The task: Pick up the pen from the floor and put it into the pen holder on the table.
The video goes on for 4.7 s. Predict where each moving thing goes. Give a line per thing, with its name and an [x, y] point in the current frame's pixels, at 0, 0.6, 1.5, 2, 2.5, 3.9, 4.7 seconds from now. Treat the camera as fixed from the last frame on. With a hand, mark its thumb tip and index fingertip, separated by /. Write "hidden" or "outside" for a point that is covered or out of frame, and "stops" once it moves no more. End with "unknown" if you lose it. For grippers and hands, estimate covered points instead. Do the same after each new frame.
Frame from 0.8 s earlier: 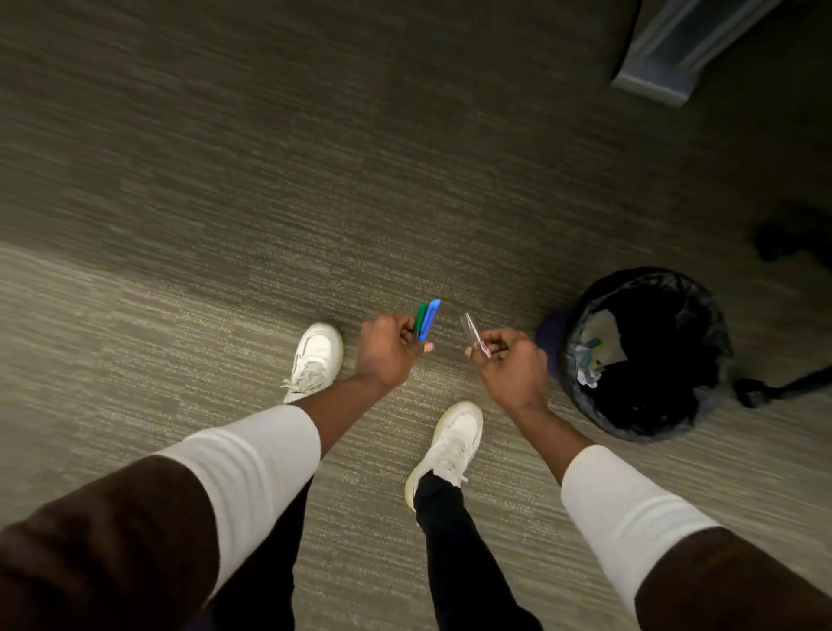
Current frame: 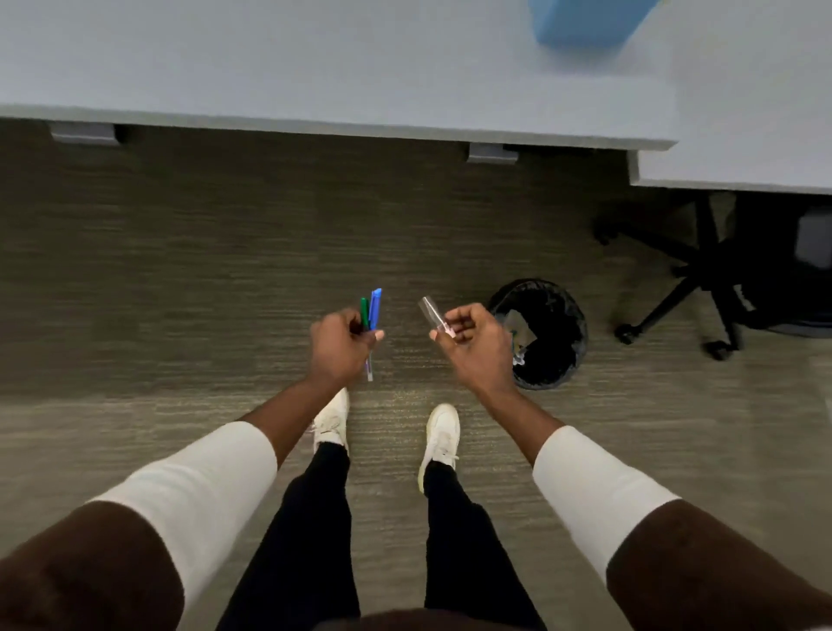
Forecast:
bunch of blue and green pens: [370, 328] [334, 254] outside outside outside outside outside
small translucent pink tube: [437, 317] [419, 246] [570, 47] outside outside outside outside
left hand: [380, 332]/[361, 341] [354, 267]/[332, 255] outside outside outside outside outside
right hand: [435, 334]/[450, 322] [415, 265]/[435, 252] [587, 49]/[596, 28] outside outside outside outside

